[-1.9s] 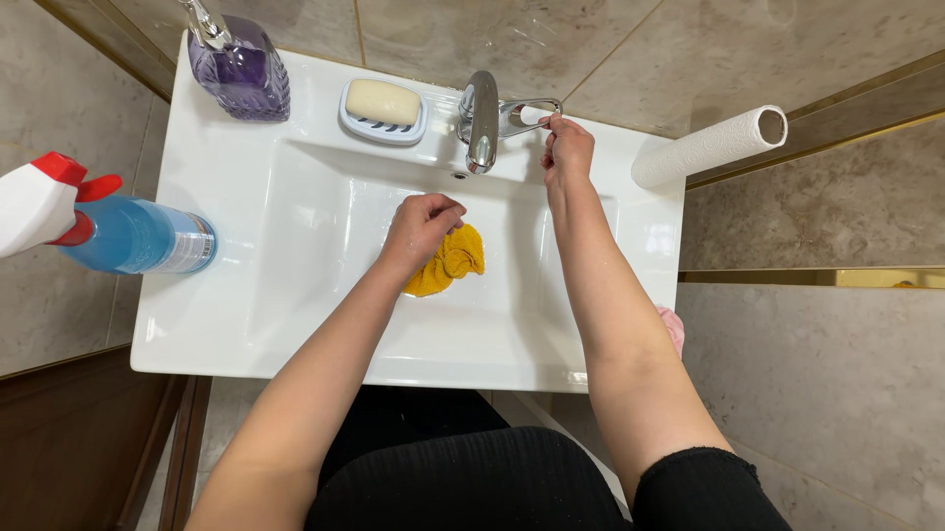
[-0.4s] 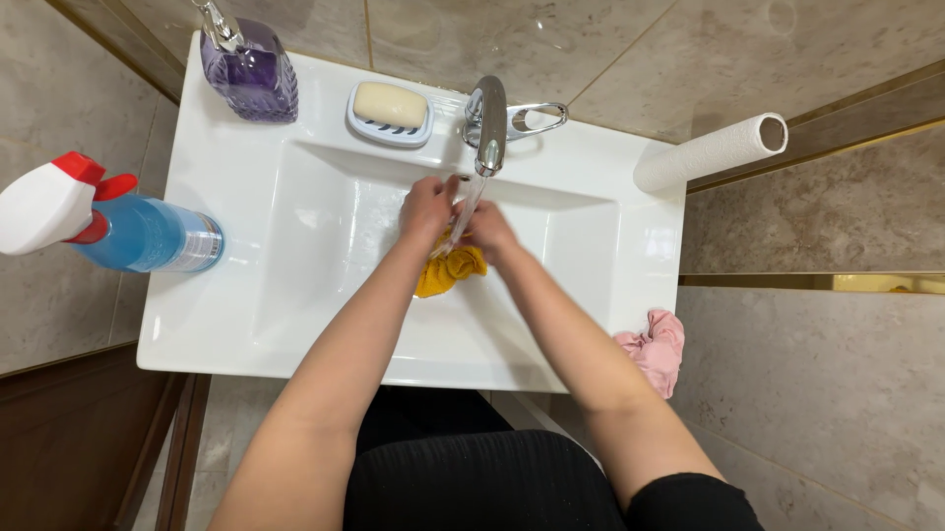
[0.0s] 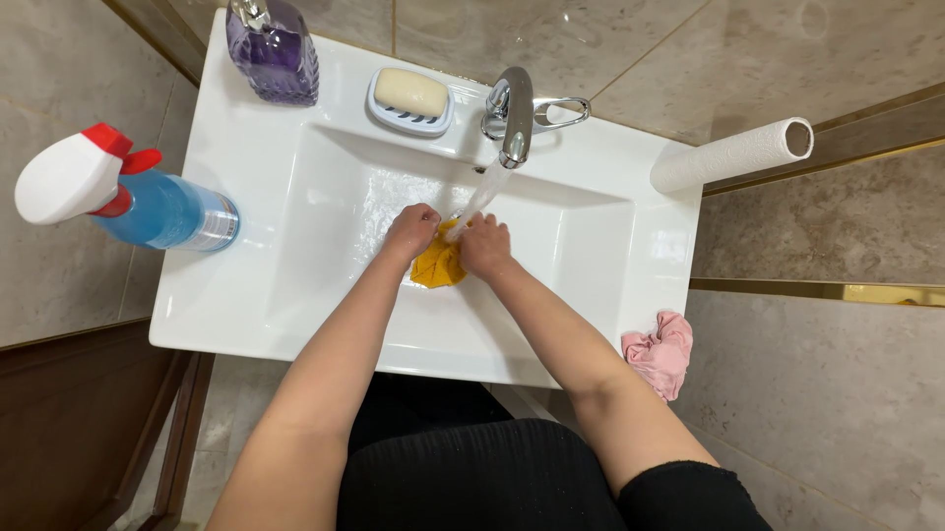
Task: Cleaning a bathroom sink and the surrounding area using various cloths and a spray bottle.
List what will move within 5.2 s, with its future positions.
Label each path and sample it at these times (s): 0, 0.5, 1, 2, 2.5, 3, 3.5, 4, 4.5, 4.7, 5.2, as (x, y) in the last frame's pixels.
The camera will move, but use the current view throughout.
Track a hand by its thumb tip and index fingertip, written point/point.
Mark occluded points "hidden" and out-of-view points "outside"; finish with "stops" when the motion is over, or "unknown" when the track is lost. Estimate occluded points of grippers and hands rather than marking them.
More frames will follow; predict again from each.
yellow cloth: (439, 261) (480, 221) (452, 235) (456, 213) (487, 232) (513, 194) (340, 168) (323, 317) (541, 300) (530, 284) (492, 318)
left hand: (436, 221)/(436, 222) (454, 220)/(463, 199) (487, 196)/(483, 190) (450, 223)/(450, 203) (461, 233)/(472, 203) (380, 245)/(386, 231) (285, 257)/(293, 241) (356, 250)/(364, 242) (446, 262)/(451, 259) (495, 276)/(485, 277) (504, 295)/(507, 300)
right hand: (458, 248)/(460, 236) (500, 191)/(486, 183) (477, 215)/(488, 203) (526, 199)/(546, 164) (527, 217)/(505, 219) (511, 191)/(520, 180) (333, 176)/(356, 156) (338, 335)/(322, 314) (550, 324)/(548, 317) (548, 301)/(538, 288) (495, 280)/(476, 286)

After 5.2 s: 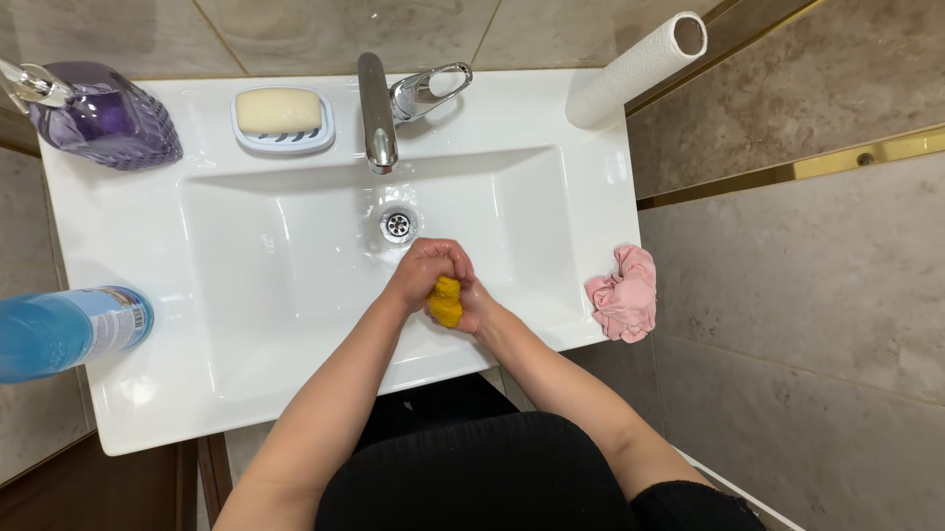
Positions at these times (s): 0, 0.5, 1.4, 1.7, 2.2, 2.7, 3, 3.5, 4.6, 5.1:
yellow cloth: (446, 301) (451, 245) (415, 250) (415, 248) (432, 270) (418, 310) (407, 335) (399, 336) (322, 206) (293, 238)
pink cloth: (623, 295) (623, 295) (623, 295) (623, 295) (623, 295) (606, 237) (531, 107) (435, 129) (348, 143) (333, 113)
soap dish with soap bar: (282, 119) (282, 119) (282, 119) (282, 119) (282, 119) (282, 119) (282, 119) (282, 119) (299, 127) (276, 163)
left hand: (453, 274)/(457, 278) (419, 267)/(427, 270) (444, 316)/(439, 322) (443, 317)/(440, 323) (443, 324)/(452, 328) (426, 278)/(435, 268) (416, 296)/(425, 287) (401, 296)/(412, 287) (276, 146)/(267, 158) (249, 179)/(235, 190)
right hand: (444, 260)/(427, 273) (442, 230)/(430, 233) (405, 252)/(413, 269) (405, 252)/(414, 270) (442, 258)/(430, 252) (582, 229)/(605, 203) (517, 124)/(535, 90) (396, 138)/(409, 98) (357, 159)/(350, 134) (322, 132)/(324, 90)

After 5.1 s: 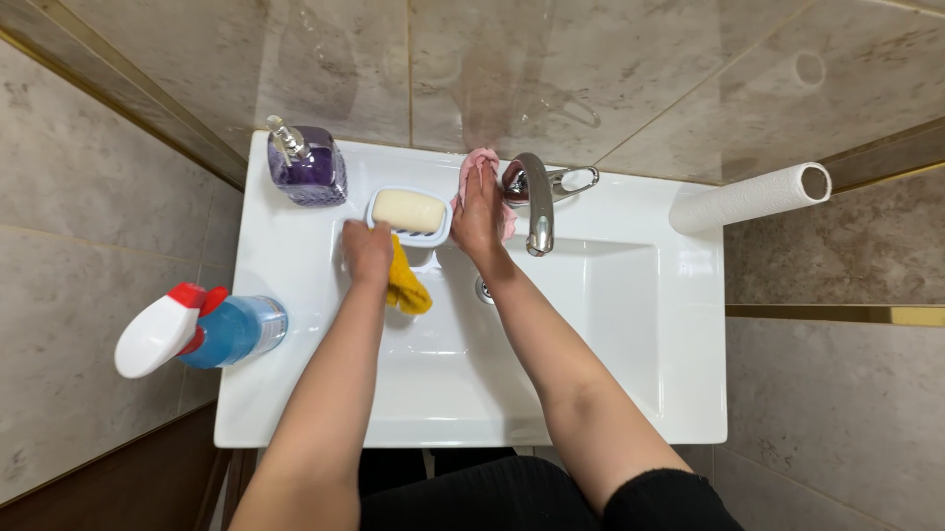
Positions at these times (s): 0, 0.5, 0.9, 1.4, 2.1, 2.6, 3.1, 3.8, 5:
yellow cloth: (405, 282) (372, 356) (375, 364) (379, 357) (404, 256) (391, 299) (379, 377) (359, 374) (420, 530)
pink cloth: (481, 189) (403, 194) (383, 192) (400, 202) (577, 247) (635, 294) (576, 418) (344, 448) (469, 500)
soap dish with soap bar: (409, 215) (380, 289) (380, 294) (390, 289) (401, 190) (380, 168) (380, 168) (380, 168) hidden
left hand: (384, 225)/(367, 231) (357, 295)/(341, 305) (355, 303)/(340, 311) (363, 298)/(346, 305) (380, 202)/(369, 193) (377, 245)/(371, 250) (376, 316)/(374, 314) (365, 312)/(360, 309) (445, 506)/(450, 490)
right hand: (458, 198)/(470, 165) (381, 208)/(381, 165) (371, 207)/(351, 179) (411, 250)/(383, 217) (550, 258)/(546, 229) (638, 316)/(626, 280) (568, 435)/(567, 396) (340, 428)/(317, 422) (467, 502)/(474, 485)

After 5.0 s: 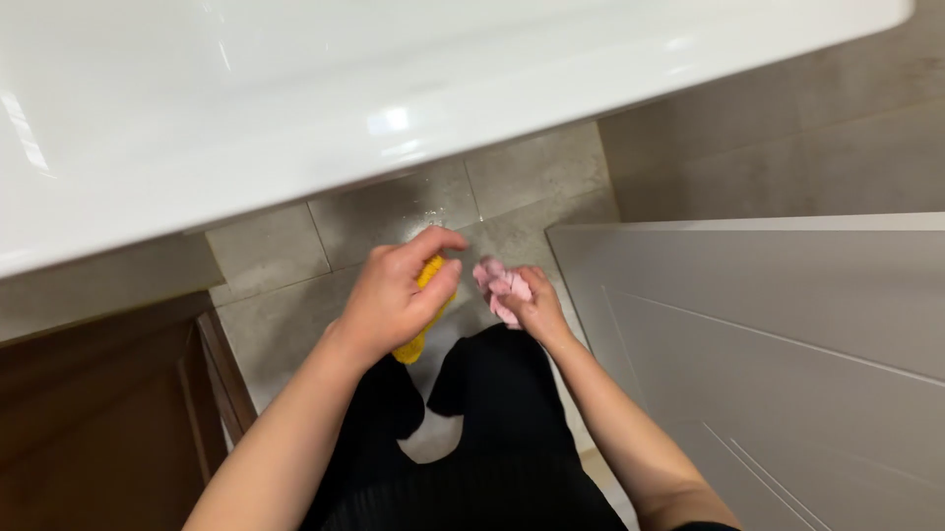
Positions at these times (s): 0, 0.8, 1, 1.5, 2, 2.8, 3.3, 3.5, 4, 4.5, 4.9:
yellow cloth: (422, 307) (436, 333) (427, 314) (532, 201) (542, 204) (543, 165) (421, 222) (353, 244) (382, 243) (497, 191) (433, 218)
pink cloth: (502, 289) (422, 267) (372, 246) (392, 324) (392, 326) (357, 336) (369, 357) (373, 355) (363, 349) (354, 349) (363, 349)
light gray bath mat: (399, 391) (399, 391) (399, 391) (399, 391) (393, 332) (391, 326) (401, 351) (407, 356) (395, 351) (392, 351) (406, 355)
left hand: (454, 260)/(457, 237) (411, 286)/(408, 281) (360, 272)/(358, 266) (401, 303)/(381, 278) (385, 301)/(383, 293) (389, 323)/(393, 318) (401, 342)/(408, 333) (405, 340)/(411, 334) (396, 334)/(400, 329) (386, 332)/(390, 326) (394, 333)/(399, 327)
right hand: (501, 298)/(505, 276) (425, 352)/(455, 290) (437, 316)/(435, 296) (567, 199)/(565, 188) (560, 175)/(564, 178) (520, 161)/(547, 148) (381, 223)/(381, 203) (338, 263)/(332, 240) (396, 265)/(379, 248) (516, 192)/(521, 171) (411, 232)/(415, 208)

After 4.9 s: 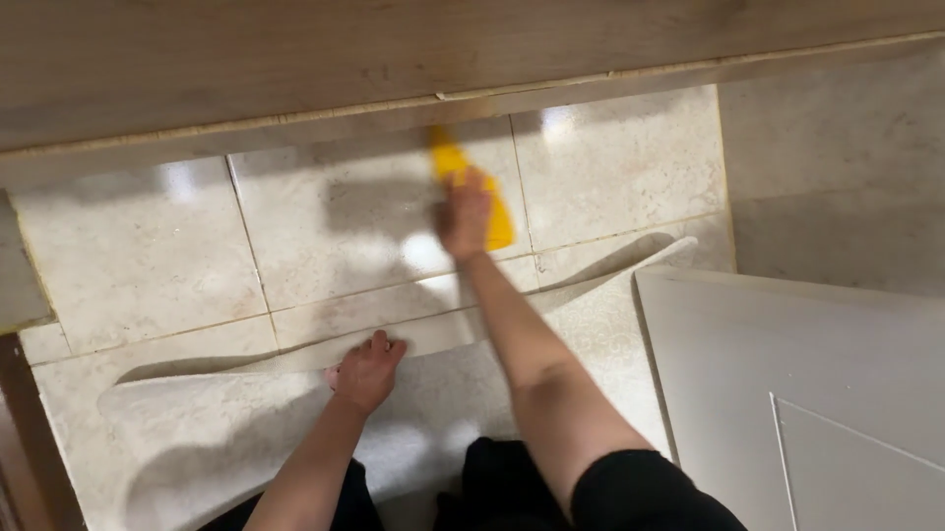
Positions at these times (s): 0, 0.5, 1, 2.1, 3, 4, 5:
yellow cloth: (475, 192) (496, 234) (629, 162) (346, 122) (491, 269) (586, 250) hidden
pink cloth: (334, 376) (324, 374) (327, 395) (333, 412) (383, 384) (366, 347) hidden
light gray bath mat: (413, 410) (409, 404) (422, 419) (314, 464) (391, 448) (351, 454) (351, 454)
left hand: (387, 357)/(395, 349) (378, 362)/(387, 351) (381, 375)/(398, 361) (386, 387)/(376, 386) (387, 382)/(377, 369) (350, 297)/(359, 296) unknown
right hand: (437, 207)/(452, 171) (513, 259)/(508, 231) (601, 167)/(629, 153) (322, 134)/(326, 104) (511, 286)/(492, 283) (611, 248)/(616, 243) unknown

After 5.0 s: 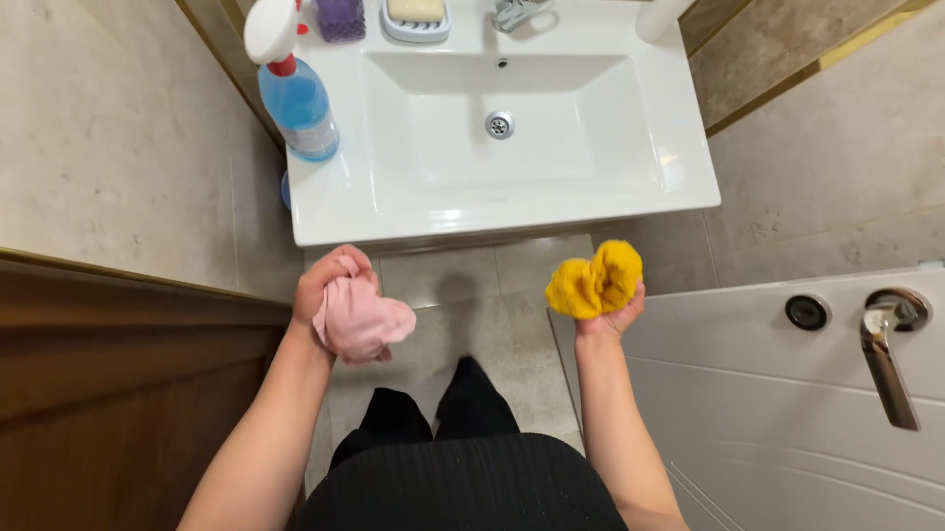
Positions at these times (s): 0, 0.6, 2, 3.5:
yellow cloth: (595, 282) (586, 262) (670, 302) (643, 277)
pink cloth: (360, 317) (405, 238) (616, 228) (474, 124)
left hand: (347, 266)/(362, 268) (379, 178)/(388, 189) (620, 262)/(625, 254) (474, 143)/(465, 121)
right hand: (637, 277)/(619, 255) (617, 234)/(592, 228) (714, 297)/(688, 277) (680, 262)/(656, 248)

